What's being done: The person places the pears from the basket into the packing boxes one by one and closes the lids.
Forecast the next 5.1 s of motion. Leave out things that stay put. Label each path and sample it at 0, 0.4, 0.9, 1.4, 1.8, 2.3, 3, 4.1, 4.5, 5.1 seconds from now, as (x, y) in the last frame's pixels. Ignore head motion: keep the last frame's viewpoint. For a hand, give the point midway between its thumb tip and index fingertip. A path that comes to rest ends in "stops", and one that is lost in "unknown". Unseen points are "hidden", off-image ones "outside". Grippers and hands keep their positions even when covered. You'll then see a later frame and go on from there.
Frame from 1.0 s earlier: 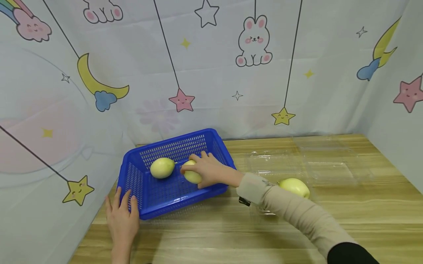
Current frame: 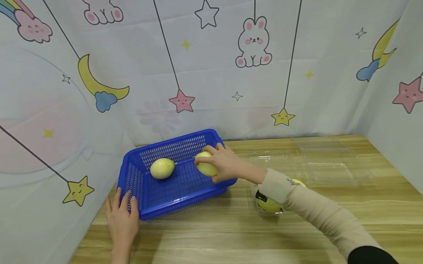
pale yellow pear: (207, 164) (214, 162) (229, 162) (243, 162) (255, 164) (268, 164) (290, 163) (319, 163) stops
right hand: (201, 171) (208, 169) (222, 170) (236, 169) (249, 170) (260, 171) (280, 168) (307, 165) stops

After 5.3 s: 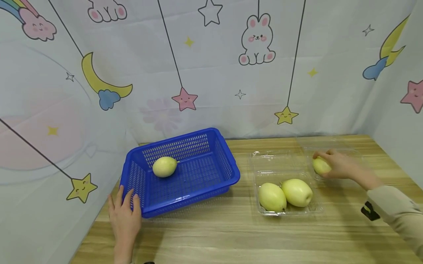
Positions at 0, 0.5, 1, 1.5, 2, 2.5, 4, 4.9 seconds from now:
right hand: (311, 166) (310, 167) (309, 165) (305, 161) (291, 157) (268, 153) (212, 141) (193, 134)

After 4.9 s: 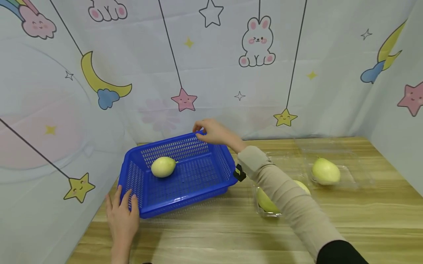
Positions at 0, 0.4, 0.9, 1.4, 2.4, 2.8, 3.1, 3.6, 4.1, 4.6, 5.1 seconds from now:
right hand: (193, 135) (186, 137) (174, 141) (166, 145) (158, 162) (156, 167) (158, 170) (160, 168) (161, 172) (163, 172) (167, 168)

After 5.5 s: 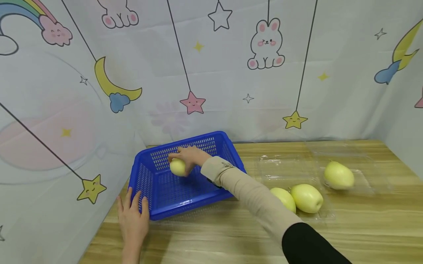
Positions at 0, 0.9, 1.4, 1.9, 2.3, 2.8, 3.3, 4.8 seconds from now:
pale yellow pear: (179, 167) (184, 165) (187, 164) (189, 164) (198, 164) (217, 159) (232, 159) (292, 164)
right hand: (175, 168) (180, 167) (182, 167) (185, 168) (194, 167) (212, 162) (227, 162) (283, 165)

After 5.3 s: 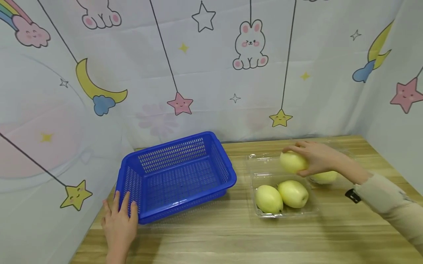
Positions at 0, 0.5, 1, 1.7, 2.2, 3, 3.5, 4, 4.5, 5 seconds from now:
pale yellow pear: (293, 161) (311, 158) (327, 152) (341, 156) (342, 161) (341, 166) (342, 165) (348, 167) stops
right hand: (285, 163) (302, 159) (318, 153) (330, 155) (332, 161) (329, 166) (328, 165) (311, 172) (298, 170) (285, 163)

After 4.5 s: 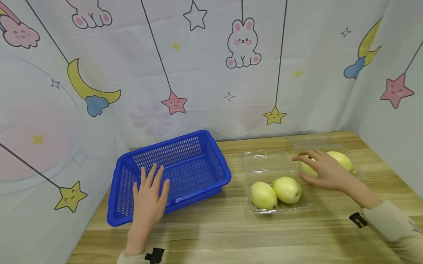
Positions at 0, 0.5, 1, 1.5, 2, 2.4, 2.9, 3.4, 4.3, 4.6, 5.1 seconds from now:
clear plastic clamshell box: (274, 181) (274, 181) (274, 181) (274, 181) (274, 181) (274, 181) (275, 182) (275, 179) (276, 184) (276, 189) (277, 191)
left hand: (164, 172) (198, 159) (215, 152) (232, 155) (249, 162) (256, 164) (245, 160) (240, 157) (239, 159) (241, 166) (247, 175)
right hand: (291, 166) (278, 160) (262, 148) (255, 152) (262, 159) (271, 161) (278, 151) (284, 146) (292, 152) (289, 167) (289, 175)

